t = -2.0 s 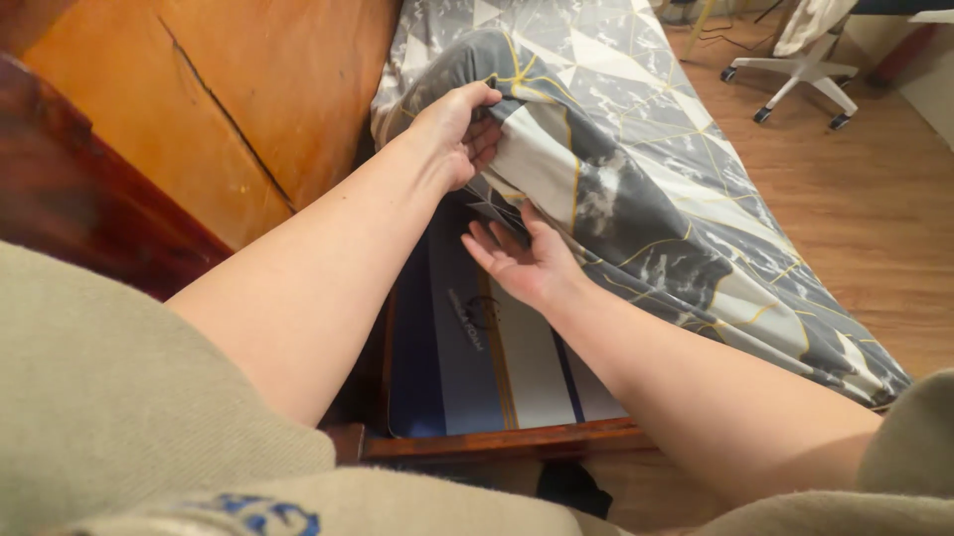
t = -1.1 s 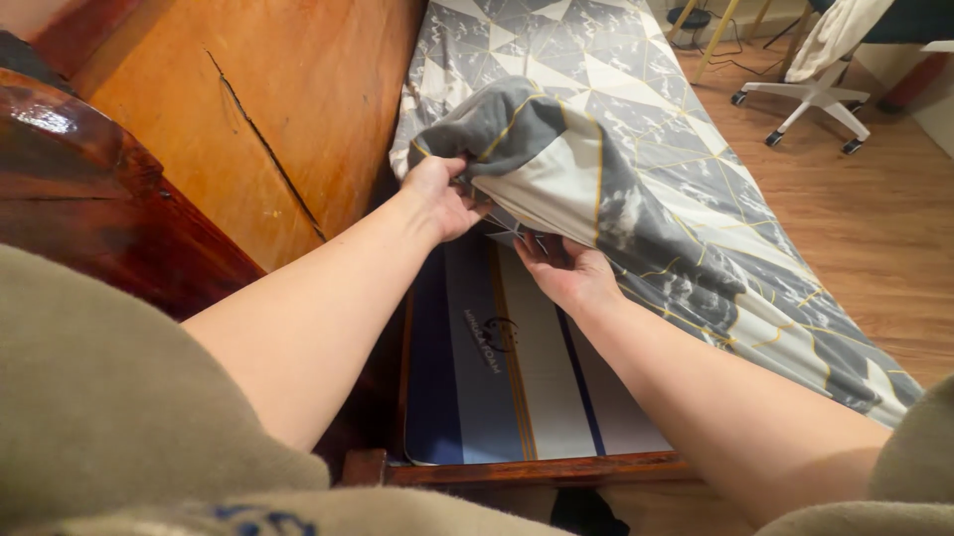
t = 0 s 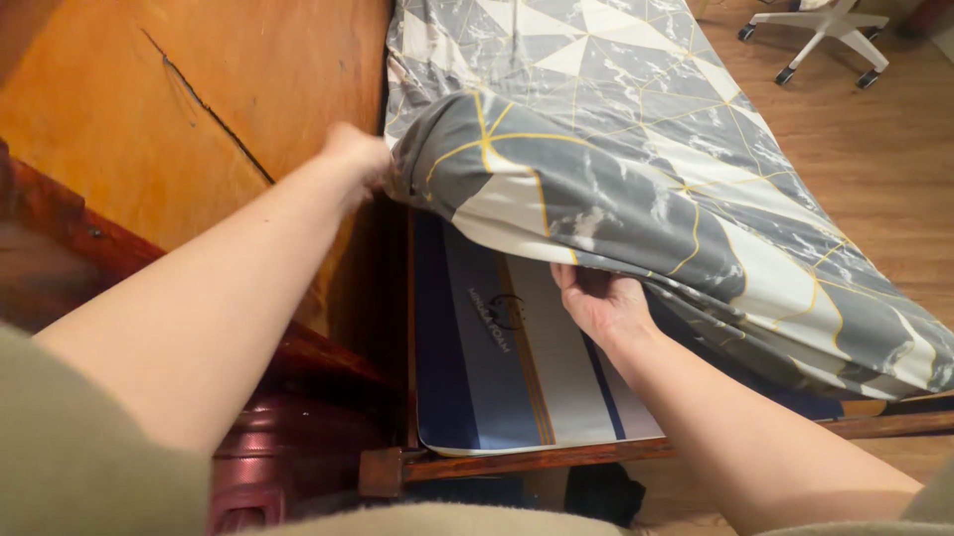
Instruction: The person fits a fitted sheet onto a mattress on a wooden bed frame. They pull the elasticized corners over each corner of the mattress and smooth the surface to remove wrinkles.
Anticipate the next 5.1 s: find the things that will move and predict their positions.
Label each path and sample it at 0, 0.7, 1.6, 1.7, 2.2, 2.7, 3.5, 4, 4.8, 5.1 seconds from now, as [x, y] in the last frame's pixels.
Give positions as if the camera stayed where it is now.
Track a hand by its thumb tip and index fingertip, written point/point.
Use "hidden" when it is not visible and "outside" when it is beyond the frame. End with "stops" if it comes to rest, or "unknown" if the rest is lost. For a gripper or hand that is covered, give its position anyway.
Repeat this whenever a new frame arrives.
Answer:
grey geometric fitted sheet with mattress inside: [604, 164] [635, 178] [631, 168] [635, 165] [629, 167] [645, 191] [642, 170] [607, 160] [678, 207] [677, 193]
left hand: [400, 161]/[393, 161] [454, 95]/[447, 81] [507, 159]/[503, 148] [499, 147]/[492, 136] [440, 275]/[440, 277] [493, 145]/[502, 145] [447, 153]/[441, 140] [422, 196]/[423, 197] [539, 146]/[590, 150] [495, 165]/[548, 166]
right hand: [604, 237]/[595, 227] [608, 248]/[599, 237] [609, 268]/[594, 259] [608, 268]/[594, 257] [607, 273]/[592, 260] [703, 370]/[690, 343] [682, 234]/[663, 225] [673, 200]/[644, 184] [808, 400]/[781, 379] [824, 361]/[826, 353]

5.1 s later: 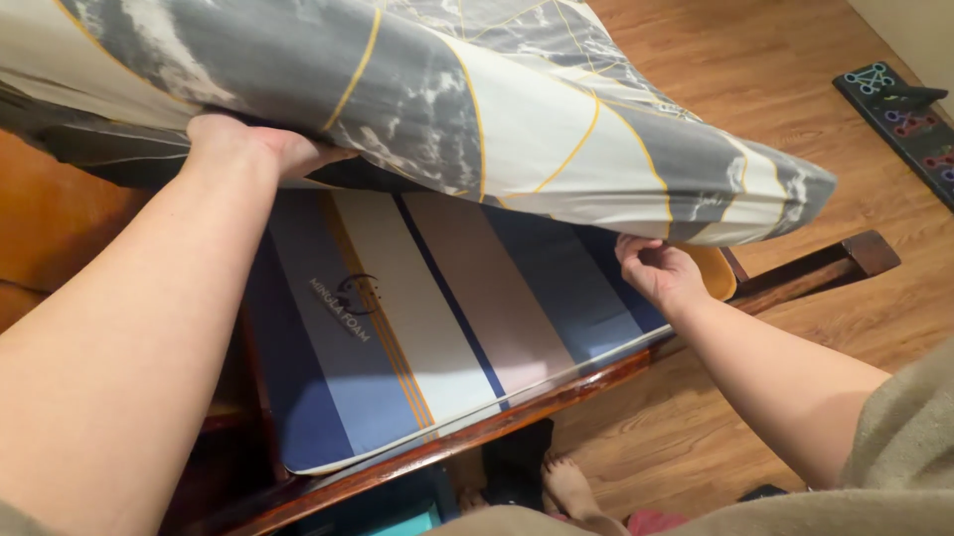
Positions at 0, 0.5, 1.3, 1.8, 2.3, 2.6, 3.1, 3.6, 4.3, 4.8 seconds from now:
grey geometric fitted sheet with mattress inside: [462, 97] [412, 58] [367, 105] [358, 138] [374, 121] [376, 129] [384, 131] [374, 133] [386, 135] [386, 133]
left hand: [209, 114]/[297, 99] [222, 114]/[275, 83] [388, 25]/[432, 90] [389, 155]/[432, 181] [380, 275]/[395, 312] [333, 310]/[325, 342] [161, 352]/[143, 364] [161, 374]/[150, 371] [167, 371]/[163, 368] [207, 403]/[210, 400]
right hand: [651, 232]/[650, 224] [595, 78]/[593, 58] [571, 153]/[564, 157] [723, 144]/[646, 167] [661, 198]/[639, 230] [632, 230]/[643, 259] [562, 249]/[596, 239] [443, 319]/[446, 239] [498, 258]/[494, 240] [566, 280]/[571, 255]

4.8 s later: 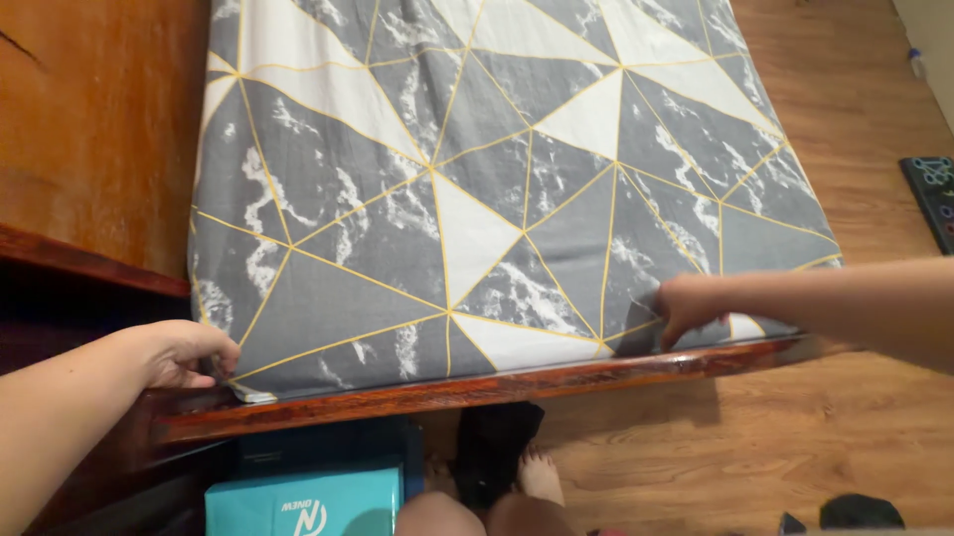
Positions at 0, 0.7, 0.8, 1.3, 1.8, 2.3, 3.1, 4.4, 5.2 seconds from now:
grey geometric fitted sheet with mattress inside: [484, 127] [485, 136] [482, 131] [455, 127] [476, 12] [476, 12] [476, 12] [476, 12] [486, 36]
left hand: [236, 361]/[237, 358] [194, 350]/[197, 366] [196, 340]/[196, 352] [194, 314]/[183, 316] [408, 260]/[393, 256] [670, 233]/[650, 237] [696, 234]/[676, 235] outside [619, 266]/[609, 282]
right hand: [666, 341]/[672, 315] [613, 353]/[617, 351] [613, 353]/[617, 348] [591, 381]/[585, 377] [781, 276]/[753, 270] outside outside outside [582, 22]/[577, 43]

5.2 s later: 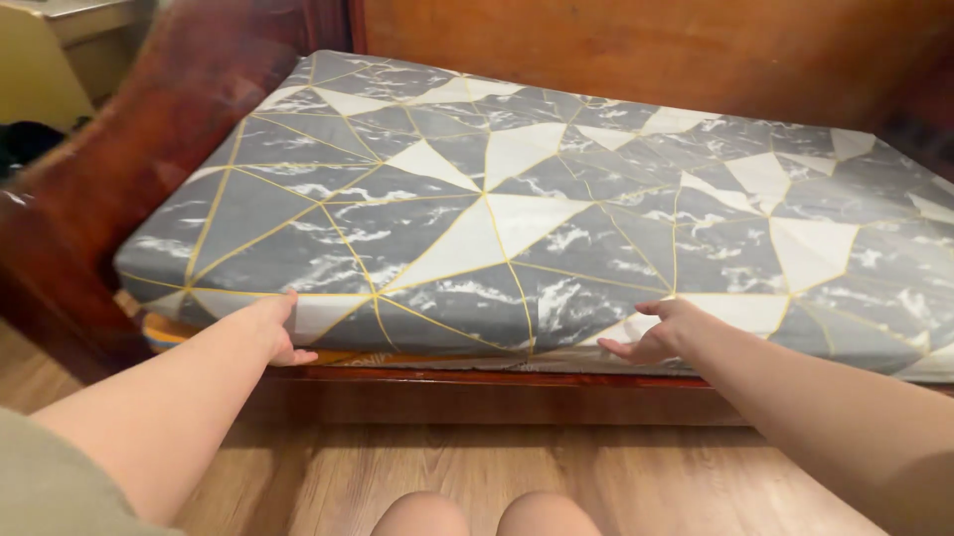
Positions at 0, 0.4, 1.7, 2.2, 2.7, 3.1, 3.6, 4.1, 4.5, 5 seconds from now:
grey geometric fitted sheet with mattress inside: [574, 223] [549, 248] [545, 238] [544, 231] [541, 235] [542, 231] [544, 229] [540, 234] [541, 238] [542, 226]
left hand: [293, 290]/[289, 311] [304, 312]/[301, 323] [364, 297]/[360, 299] [242, 269]/[246, 260] [229, 278]/[221, 280] [333, 302]/[335, 313] [326, 333]/[330, 336] [332, 342]/[336, 346] [340, 341]/[348, 341] [341, 310]/[354, 297]
right hand: [642, 311]/[636, 343] [609, 329]/[606, 340] [569, 315]/[574, 312] [679, 309]/[677, 302] [705, 358]/[724, 358] [656, 331]/[652, 336] [651, 367]/[646, 372] [616, 348]/[612, 349] [608, 355]/[590, 363] [606, 333]/[582, 327]

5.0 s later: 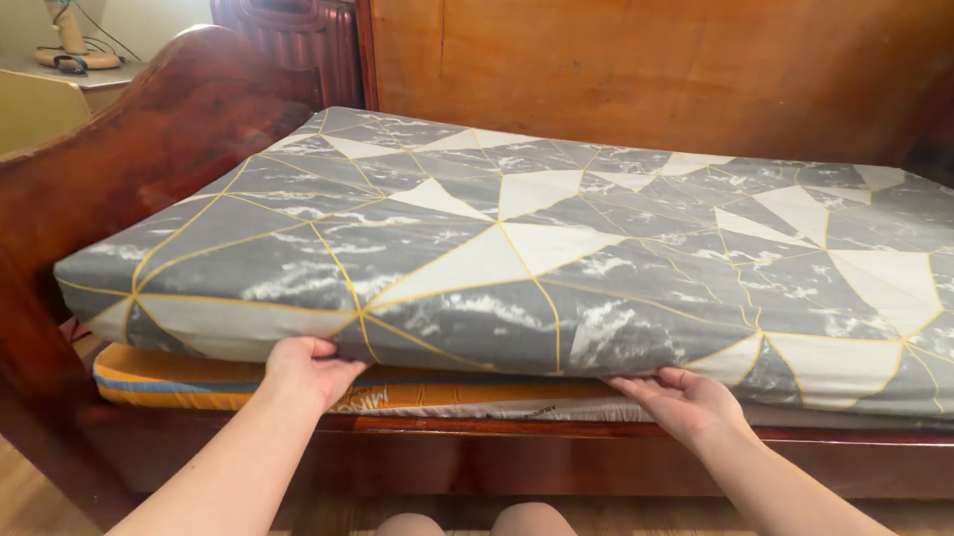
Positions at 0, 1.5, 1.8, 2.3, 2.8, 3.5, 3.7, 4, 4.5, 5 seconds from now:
grey geometric fitted sheet with mattress inside: [566, 253] [535, 258] stops
left hand: [333, 349]/[350, 335] [377, 260]/[370, 240] [343, 273]/[332, 246] [275, 261]/[265, 236] [206, 239]/[180, 222] [387, 235]/[378, 216] [363, 225]/[349, 207] [310, 218]/[289, 200] [375, 223]/[370, 208] [380, 217]/[372, 200]
right hand: [661, 373]/[627, 368] [422, 281]/[435, 243] [480, 296]/[496, 266] [669, 316]/[687, 292] [685, 295]/[713, 280] [468, 252]/[480, 231] [522, 249]/[538, 233] [613, 261]/[631, 247] [523, 242]/[531, 223] [514, 232]/[526, 219]

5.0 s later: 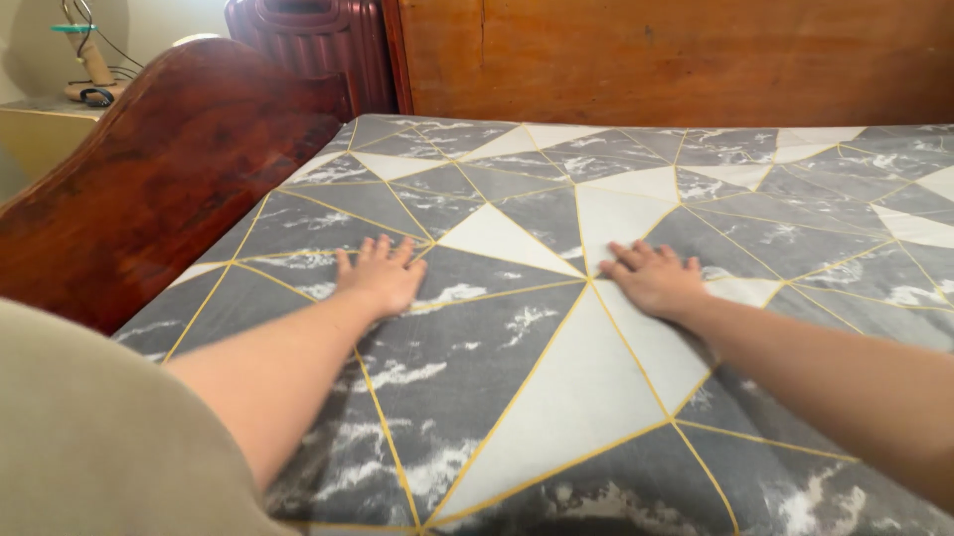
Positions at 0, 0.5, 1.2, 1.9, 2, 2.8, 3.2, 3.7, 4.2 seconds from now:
left hand: [421, 261]/[408, 234] [317, 245]/[300, 222] [495, 232]/[490, 206] [399, 236]/[385, 215] [381, 239]/[366, 218] [486, 217]/[478, 202] [434, 210]/[429, 195] [367, 217]/[349, 205] [359, 214]/[344, 202]
right hand: [604, 266]/[614, 241] [767, 269]/[788, 246] [523, 258]/[529, 230] [650, 245]/[667, 226] [670, 249]/[689, 230] [481, 232]/[478, 207] [531, 205]/[538, 188] [626, 205]/[641, 192] [461, 215]/[461, 195]

